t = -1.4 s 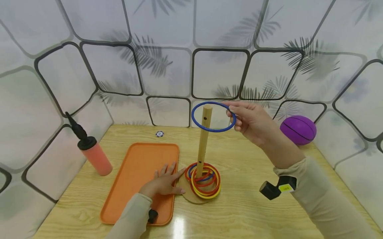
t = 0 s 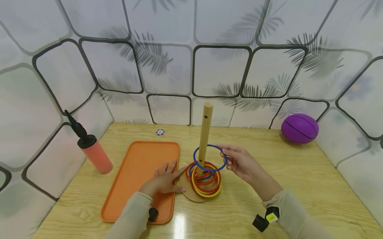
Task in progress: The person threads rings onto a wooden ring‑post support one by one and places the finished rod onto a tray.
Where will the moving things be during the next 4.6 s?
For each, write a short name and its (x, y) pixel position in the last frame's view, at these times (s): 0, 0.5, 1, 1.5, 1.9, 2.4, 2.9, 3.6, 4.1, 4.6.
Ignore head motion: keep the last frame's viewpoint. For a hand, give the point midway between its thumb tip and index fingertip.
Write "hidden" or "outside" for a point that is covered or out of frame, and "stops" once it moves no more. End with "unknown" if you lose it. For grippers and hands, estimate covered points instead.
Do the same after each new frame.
blue plastic ring: (211, 158) (211, 170) (206, 181) (206, 181) (206, 181) (206, 181) (207, 182) (228, 178) (236, 176) (238, 175)
wooden ring post with stacked rings: (202, 160) (202, 160) (202, 160) (202, 160) (202, 160) (202, 160) (203, 161) (227, 155) (235, 153) (237, 151)
orange plastic tray: (143, 180) (143, 180) (143, 180) (143, 180) (143, 180) (143, 180) (144, 181) (145, 181) (169, 181) (200, 182)
right hand: (220, 147) (218, 160) (223, 169) (233, 170) (223, 162) (200, 160) (200, 159) (223, 154) (232, 153) (234, 151)

